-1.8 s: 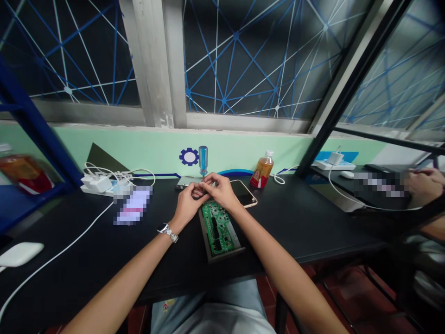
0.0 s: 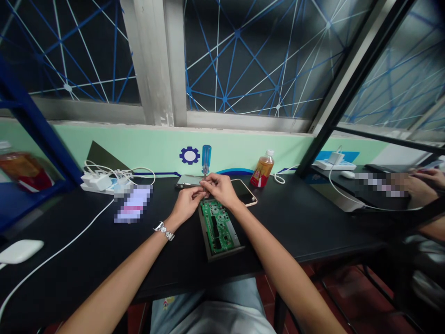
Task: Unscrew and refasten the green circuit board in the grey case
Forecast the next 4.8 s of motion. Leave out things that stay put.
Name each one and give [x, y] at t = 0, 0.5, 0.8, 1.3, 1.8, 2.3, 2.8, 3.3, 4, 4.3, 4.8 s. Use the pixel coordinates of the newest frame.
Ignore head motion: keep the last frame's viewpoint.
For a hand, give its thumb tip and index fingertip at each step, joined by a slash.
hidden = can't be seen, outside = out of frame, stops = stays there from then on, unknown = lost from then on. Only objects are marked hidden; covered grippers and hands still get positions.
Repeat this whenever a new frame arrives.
blue-handled screwdriver: [206, 166] [203, 166] [203, 165] [201, 166] [203, 166] [202, 168] [219, 162] [231, 221] [231, 226] stops
grey case with green circuit board: [220, 228] [220, 228] [220, 228] [220, 228] [215, 229] [214, 231] [213, 230] [213, 230] [205, 223] [194, 210] [194, 201]
grey metal cover: [189, 181] [189, 181] [189, 181] [189, 181] [189, 181] [189, 181] [189, 181] [189, 181] [184, 181] [191, 159] [203, 185]
left hand: [208, 194]/[210, 191] [207, 192]/[210, 192] [208, 193]/[210, 191] [207, 193]/[210, 193] [206, 198]/[209, 195] [201, 204]/[207, 199] [198, 202]/[201, 195] [199, 214]/[192, 218] [193, 207]/[188, 210] [185, 194]/[181, 194] [186, 186]/[180, 180]
right hand: [202, 183]/[204, 186] [205, 173]/[201, 172] [204, 174]/[208, 173] [204, 174]/[205, 177] [200, 173]/[211, 174] [201, 173]/[215, 176] [226, 161]/[229, 167] [225, 207]/[235, 209] [198, 190]/[197, 184] [210, 167]/[213, 165] [223, 180]/[216, 186]

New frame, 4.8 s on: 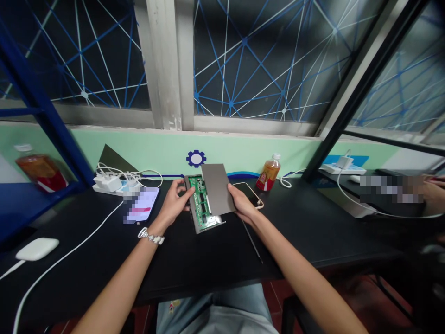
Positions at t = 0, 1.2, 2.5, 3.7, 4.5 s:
blue-handled screwdriver: [249, 235] [249, 235] [249, 235] [244, 191] [250, 186]
grey metal cover: [218, 188] [209, 200] hidden hidden hidden
left hand: [194, 189]/[188, 182] [197, 188]/[190, 182] [178, 198]/[178, 197] [203, 196]/[201, 197] [200, 194]/[202, 194]
right hand: [230, 184]/[223, 189] [217, 195]/[212, 198] [219, 212]/[208, 198] [239, 188]/[238, 191] [242, 182]/[240, 186]

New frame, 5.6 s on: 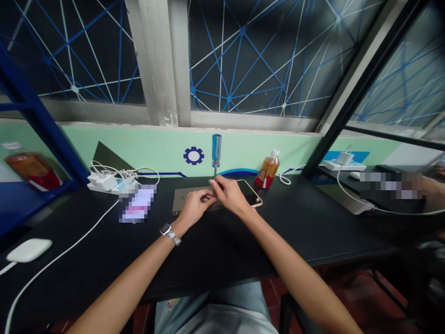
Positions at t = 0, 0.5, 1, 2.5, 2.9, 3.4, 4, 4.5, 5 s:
right hand: [212, 182]/[218, 190] [210, 187]/[216, 195] [214, 189]/[210, 187] [213, 188]/[208, 184] [210, 187]/[217, 190] [214, 187]/[212, 186] [214, 188]/[209, 185] [209, 189]/[211, 185] [212, 187]/[214, 187]

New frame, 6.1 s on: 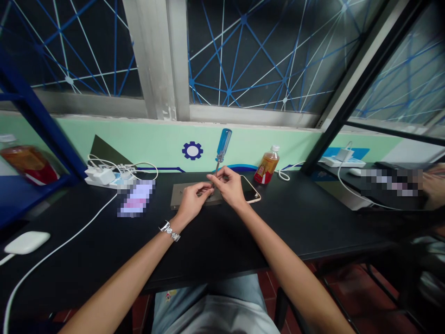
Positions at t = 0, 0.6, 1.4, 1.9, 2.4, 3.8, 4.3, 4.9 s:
blue-handled screwdriver: [220, 158] [215, 162] [215, 160] [218, 156] [239, 160] [241, 161] [237, 161] [236, 163]
grey case with green circuit board: [193, 195] [193, 195] [193, 195] [193, 195] [193, 195] [201, 193] [199, 201] [197, 208]
left hand: [213, 191]/[214, 189] [214, 193]/[214, 191] [214, 193]/[214, 191] [213, 191]/[215, 189] [205, 203]/[211, 202] [203, 205]/[211, 186] [209, 199]/[199, 189] [203, 192]/[217, 187]
right hand: [210, 176]/[218, 181] [208, 179]/[216, 185] [208, 182]/[210, 184] [211, 175]/[214, 181] [230, 171]/[228, 178] [232, 170]/[227, 175] [231, 173]/[227, 170] [228, 174]/[226, 168]

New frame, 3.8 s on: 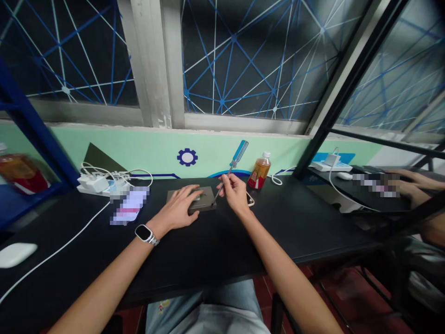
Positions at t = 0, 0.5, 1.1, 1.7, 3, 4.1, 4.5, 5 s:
blue-handled screwdriver: [232, 167] [229, 168] [227, 169] [195, 154] [198, 163] [204, 162] stops
grey case with green circuit board: [193, 199] [192, 207] [190, 214] [180, 212] [188, 216] stops
left hand: [196, 210]/[205, 192] [203, 205]/[193, 195] [197, 198]/[210, 193] [189, 191]/[193, 189] [196, 195]/[199, 189] [204, 191]/[203, 193] [207, 189]/[207, 189] [203, 190]/[204, 188]
right hand: [224, 176]/[220, 181] [223, 179]/[220, 176] [220, 180]/[219, 175] [190, 166]/[191, 164] [198, 184]/[197, 185] [201, 182]/[202, 181] stops

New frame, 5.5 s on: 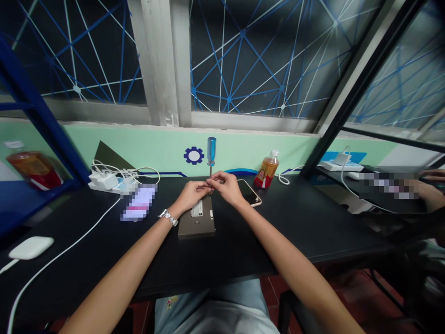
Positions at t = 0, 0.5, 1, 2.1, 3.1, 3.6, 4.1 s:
right hand: [208, 181]/[212, 181] [210, 179]/[209, 180] [210, 180]/[210, 182] [210, 178]/[206, 181] [207, 163]/[216, 170] [208, 161]/[209, 169] [211, 161]/[211, 163]

